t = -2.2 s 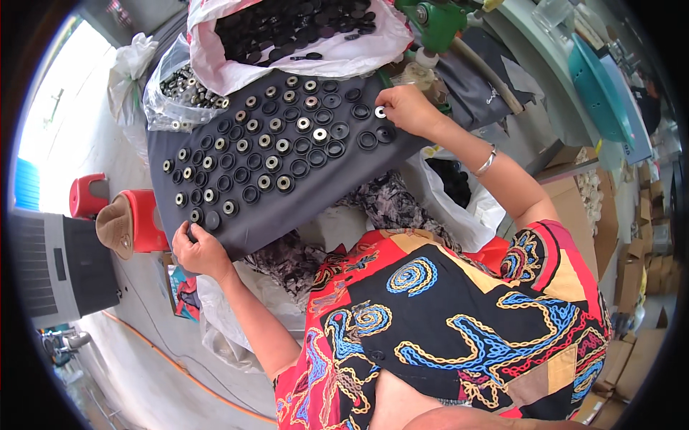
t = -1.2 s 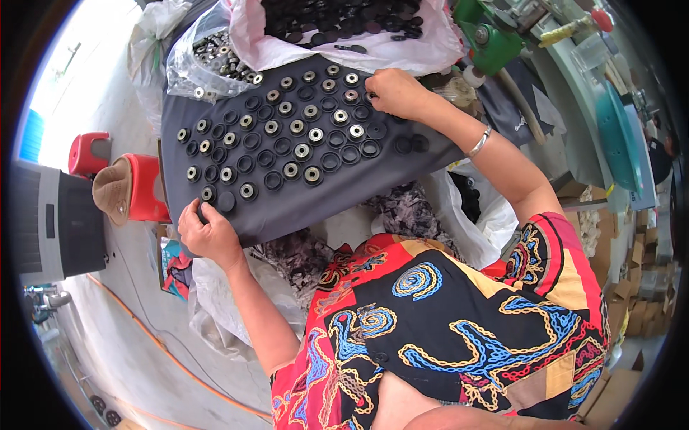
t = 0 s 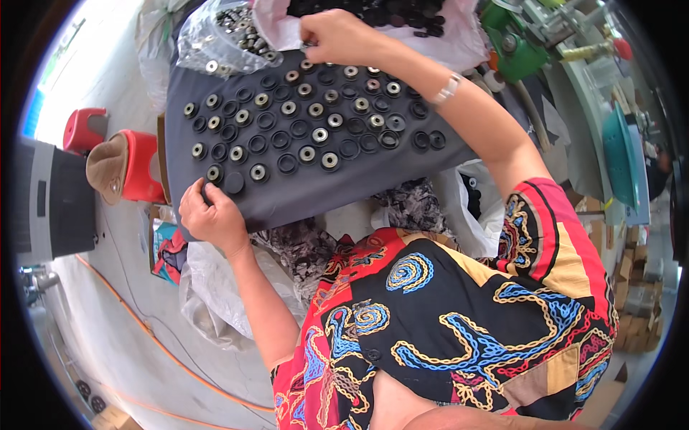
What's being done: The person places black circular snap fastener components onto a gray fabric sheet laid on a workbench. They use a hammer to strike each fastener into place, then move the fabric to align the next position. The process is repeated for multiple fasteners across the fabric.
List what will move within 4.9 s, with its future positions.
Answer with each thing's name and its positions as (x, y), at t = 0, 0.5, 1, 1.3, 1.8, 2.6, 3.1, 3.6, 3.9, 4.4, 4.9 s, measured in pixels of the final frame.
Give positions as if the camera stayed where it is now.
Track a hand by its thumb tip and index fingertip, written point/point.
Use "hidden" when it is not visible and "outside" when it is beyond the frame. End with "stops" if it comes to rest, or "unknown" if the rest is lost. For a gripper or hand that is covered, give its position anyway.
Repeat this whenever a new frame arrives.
amber-headed mallet with wooden handle: (527, 102) (527, 102) (527, 102) (527, 102) (527, 102) (527, 102) (527, 102) (527, 102) (504, 87) (514, 138) (451, 143)
small silver metal ring insert: (308, 44) (397, 120) (392, 122) stops
small silver metal ring insert: hidden hidden hidden hidden hidden (418, 87) (427, 138) (417, 135) stops
round black plastic cap: (206, 195) (201, 190) (205, 193) (209, 193) (213, 195) (204, 194) (200, 193) (198, 191) stops
right hand: (315, 54)/(312, 40) (398, 127)/(392, 115) (398, 125)/(393, 116) (313, 60)/(308, 55) (281, 55)/(279, 55) (414, 98)/(409, 83) (424, 143)/(420, 132) (457, 118)/(462, 117) (499, 95)/(506, 95) (500, 162)/(507, 142) (455, 171)/(445, 136)

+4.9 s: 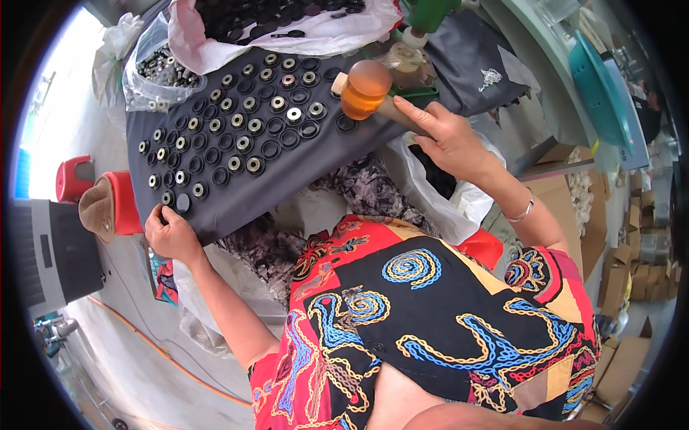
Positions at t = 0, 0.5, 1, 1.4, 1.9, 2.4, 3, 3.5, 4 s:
amber-headed mallet with wooden handle: (388, 104) (384, 101) (335, 97) (316, 95) (291, 97) (280, 82) (287, 74) (322, 62) (297, 42)
right hand: (419, 136)/(396, 99) (421, 135)/(400, 94) (390, 123)/(356, 86) (379, 124)/(347, 83) (366, 121)/(326, 84) (355, 107)/(321, 67) (358, 96)/(326, 56) (377, 88)/(351, 51) (357, 71)/(328, 32)

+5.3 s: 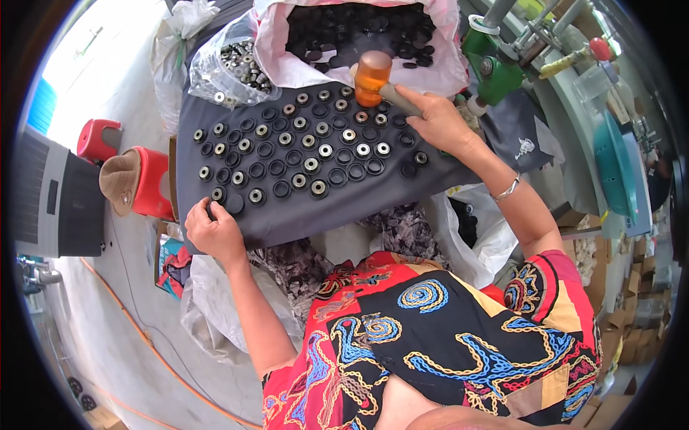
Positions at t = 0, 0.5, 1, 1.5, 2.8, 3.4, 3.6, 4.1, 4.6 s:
amber-headed mallet with wooden handle: (389, 91) (372, 72) (351, 85) (344, 78) (320, 82) (317, 107) (318, 103) (343, 117) (336, 113)
right hand: (412, 118)/(399, 85) (393, 96)/(379, 62) (382, 110)/(363, 74) (370, 104)/(352, 71) (346, 100)/(326, 68) (348, 124)/(324, 91) (351, 125)/(328, 91) (375, 142)/(351, 107) (372, 140)/(347, 102)

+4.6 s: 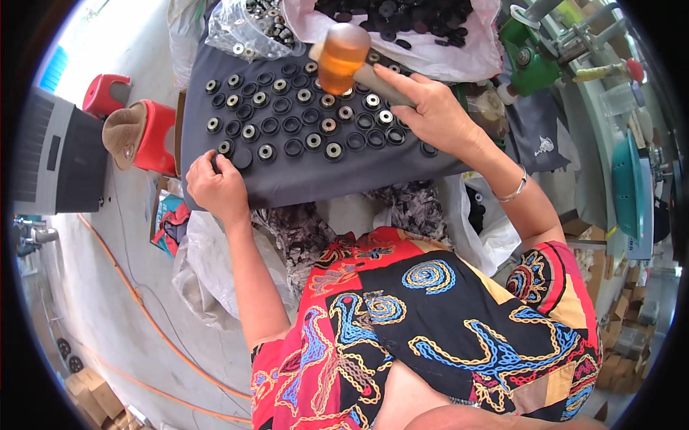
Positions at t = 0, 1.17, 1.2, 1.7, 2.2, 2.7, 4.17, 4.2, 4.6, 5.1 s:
amber-headed mallet with wooden handle: (365, 75) (363, 108) (361, 112) (339, 129) (286, 137) (327, 85) (284, 60) (280, 57) (251, 50) (221, 45)
right hand: (398, 109)/(378, 66) (401, 145)/(374, 104) (403, 150)/(376, 108) (383, 156)/(353, 122) (335, 158)/(296, 126) (366, 108)/(338, 73) (324, 85)/(297, 48) (322, 85)/(294, 48) (290, 70)/(262, 37) (253, 65)/(231, 37)

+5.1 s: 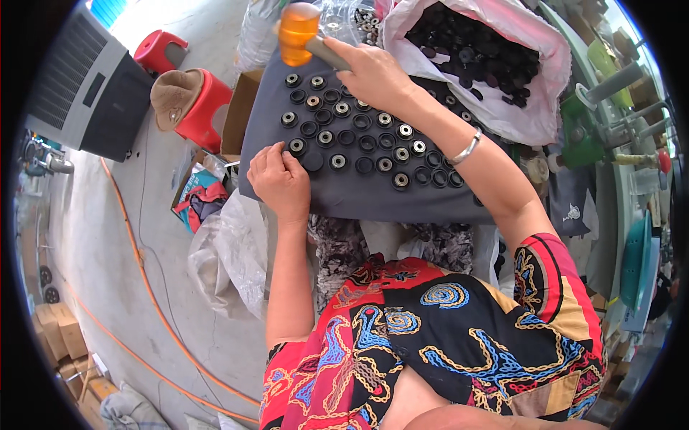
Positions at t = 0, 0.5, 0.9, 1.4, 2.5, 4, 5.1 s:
amber-headed mallet with wooden handle: (318, 46) (335, 72) (305, 77) (320, 131) (441, 163) (464, 187) (466, 192)
round black plastic cap: hidden hidden hidden hidden (310, 162) (274, 149) (288, 145)
left hand: (282, 152)/(282, 145) (283, 152)/(282, 144) (279, 153)/(279, 142) (272, 158)/(262, 137) (313, 166)/(314, 149) (285, 148)/(279, 133) (293, 150)/(290, 134)
right hand: (343, 76)/(328, 42) (364, 105)/(347, 69) (342, 112)/(319, 75) (357, 149)/(330, 113) (449, 205)/(455, 163) (463, 233)/(474, 195) (465, 235)/(477, 198)

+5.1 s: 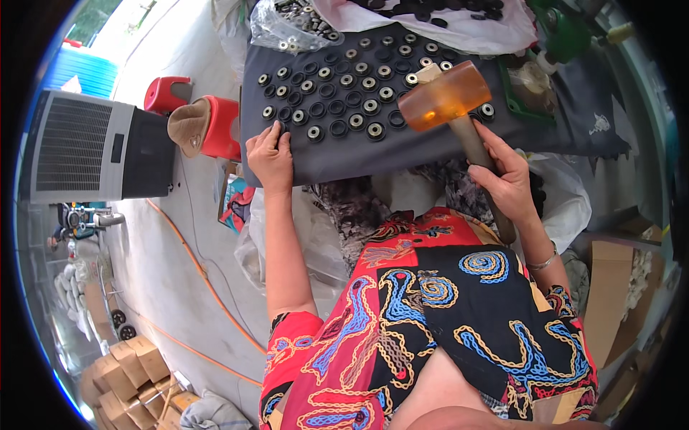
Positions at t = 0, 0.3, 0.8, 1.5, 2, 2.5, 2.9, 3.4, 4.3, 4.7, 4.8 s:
amber-headed mallet with wooden handle: (459, 121) (455, 115) (323, 93) (308, 96) (364, 88) (377, 101) (358, 105) (550, 129) (591, 98) (585, 88) (586, 89)
round black plastic cap: (280, 132) (275, 132) (279, 133) (283, 131) (259, 136) (263, 142) (260, 153) (260, 144) (258, 130) stops
left hand: (286, 135)/(278, 122) (283, 133)/(274, 122) (284, 135)/(274, 125) (287, 134)/(276, 124) (253, 143)/(253, 129) (262, 148)/(253, 135) (269, 145)/(262, 135) (272, 137)/(263, 131) (252, 126)/(251, 124) stops
right hand: (471, 171)/(474, 125) (468, 169)/(470, 120) (369, 119)/(333, 86) (346, 111)/(310, 85) (400, 129)/(380, 83) (412, 143)/(393, 97) (394, 152)/(376, 102) (541, 170)/(563, 134) (587, 107)/(590, 101) (581, 98)/(585, 99) (581, 98)/(586, 98)

